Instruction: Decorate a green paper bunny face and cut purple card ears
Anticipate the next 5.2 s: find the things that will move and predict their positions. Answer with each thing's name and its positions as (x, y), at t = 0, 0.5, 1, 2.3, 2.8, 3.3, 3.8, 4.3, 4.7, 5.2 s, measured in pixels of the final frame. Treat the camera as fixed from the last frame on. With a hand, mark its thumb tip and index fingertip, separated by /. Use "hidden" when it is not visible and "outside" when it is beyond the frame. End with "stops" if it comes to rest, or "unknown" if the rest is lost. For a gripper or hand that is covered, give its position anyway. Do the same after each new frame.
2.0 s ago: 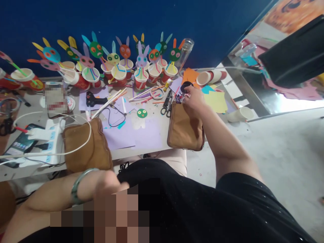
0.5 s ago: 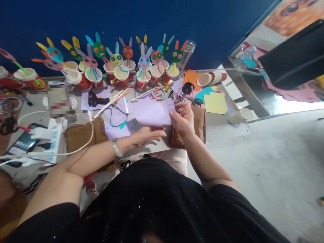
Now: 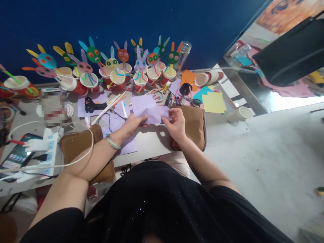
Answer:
purple card sheet: (149, 109) (145, 105) (141, 100) (141, 101) (145, 103) (143, 101) (143, 104) (148, 107) (143, 110) (137, 106)
black-handled scissors: (169, 100) (169, 100) (169, 100) (158, 129) (158, 132) (158, 132) (171, 122) (175, 113) (162, 113) (148, 126)
right hand: (162, 117)/(169, 112) (182, 104)/(182, 104) (175, 101)/(177, 101) (164, 131)/(164, 129) (164, 133)/(164, 131) (165, 135)/(165, 135) (171, 131)/(170, 128) (160, 117)/(168, 116) (149, 117)/(159, 117) (150, 135)/(157, 131)

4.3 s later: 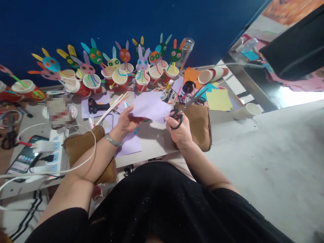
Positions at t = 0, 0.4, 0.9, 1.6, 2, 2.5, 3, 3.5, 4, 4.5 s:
purple card sheet: (151, 107) (146, 109) (140, 106) (139, 106) (142, 108) (142, 108) (142, 108) (141, 105) stops
black-handled scissors: (181, 112) (170, 113) (164, 128) (162, 132) (160, 130) (160, 129) (160, 129) (159, 129) (157, 125) (154, 121)
left hand: (137, 106)/(138, 109) (153, 118)/(152, 114) (147, 112)/(145, 111) (146, 112)/(144, 109) (149, 116)/(148, 116) (149, 118)/(148, 116) (149, 118)/(147, 116) (145, 111)/(142, 110) (145, 108)/(141, 109) (145, 108)/(141, 116)
right hand: (163, 117)/(171, 115) (152, 116)/(162, 116) (153, 135)/(160, 131) (157, 143)/(167, 139) (155, 141)/(165, 137) (154, 140)/(165, 137) (154, 137)/(166, 136) (153, 136)/(165, 137) (149, 132)/(160, 134) (146, 125)/(152, 128)

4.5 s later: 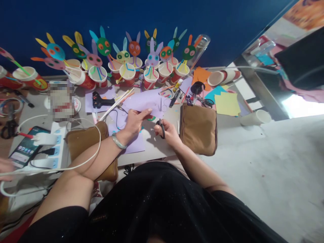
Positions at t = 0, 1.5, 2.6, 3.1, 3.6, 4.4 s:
purple card sheet: (148, 102) (147, 102) (148, 104) (147, 108) (146, 111) (143, 107)
black-handled scissors: (161, 122) (160, 119) (160, 120) (159, 124) (157, 126) (163, 143)
right hand: (153, 125)/(158, 128) (152, 119)/(155, 125) (153, 119)/(153, 126) (152, 124)/(153, 133) (151, 126)/(152, 135) (161, 151)/(165, 155)

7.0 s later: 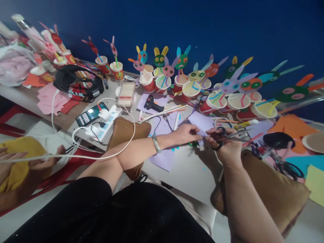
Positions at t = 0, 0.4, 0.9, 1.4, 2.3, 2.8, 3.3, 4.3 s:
black-handled scissors: (221, 136) (222, 135) (222, 135) (220, 136) (223, 131) (218, 133) (219, 134) (205, 139)
small purple card piece: (201, 136) (202, 134) (201, 133) (201, 133) (194, 124) (198, 128) (198, 129) (201, 124)
left hand: (205, 139)/(199, 136) (201, 137)/(198, 136) (203, 134)/(198, 132) (201, 133)/(198, 132) (194, 125)/(187, 126) (201, 135)/(195, 130) (196, 126)/(191, 125) (201, 123)/(193, 119)
right hand: (200, 139)/(219, 132) (203, 136)/(219, 131) (201, 139)/(216, 132) (197, 140)/(214, 132) (202, 131)/(213, 131) (199, 133)/(210, 133) (200, 134)/(208, 134) (197, 143)/(197, 148)

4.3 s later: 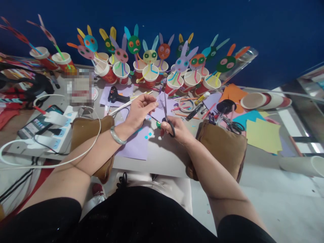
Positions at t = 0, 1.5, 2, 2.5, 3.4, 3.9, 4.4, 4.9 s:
black-handled scissors: (166, 117) (168, 118) (168, 118) (169, 118) (171, 119) (173, 120) (177, 122) (191, 109)
small purple card piece: (160, 103) (162, 105) (161, 105) (161, 105) (160, 104) (160, 107) (162, 110) (165, 117)
left hand: (160, 103)/(153, 101) (164, 108)/(156, 111) (164, 107)/(155, 110) (163, 108)/(154, 109) (161, 107)/(154, 108) (161, 110)/(155, 110) (162, 112)/(157, 113) (167, 119)/(161, 120)
right hand: (157, 122)/(164, 128) (158, 124)/(167, 129) (159, 124)/(170, 129) (160, 124)/(172, 129) (160, 124)/(173, 129) (164, 126)/(178, 131) (166, 127)/(181, 133) (172, 117)/(180, 117)

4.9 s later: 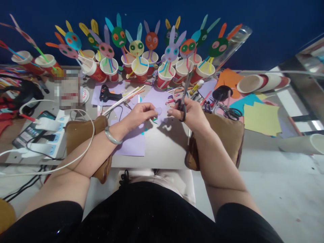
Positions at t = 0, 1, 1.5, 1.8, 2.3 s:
black-handled scissors: (183, 100) (165, 110) (159, 112) stops
small purple card piece: (158, 111) (154, 103) stops
left hand: (160, 113)/(154, 115) (158, 104)/(152, 108) (157, 102)/(150, 107) (157, 103)/(149, 107) (156, 102)/(148, 106)
right hand: (164, 111)/(174, 109) (152, 118)/(160, 115) (150, 121)/(157, 121) (149, 121)/(159, 121) (150, 121)/(162, 121)

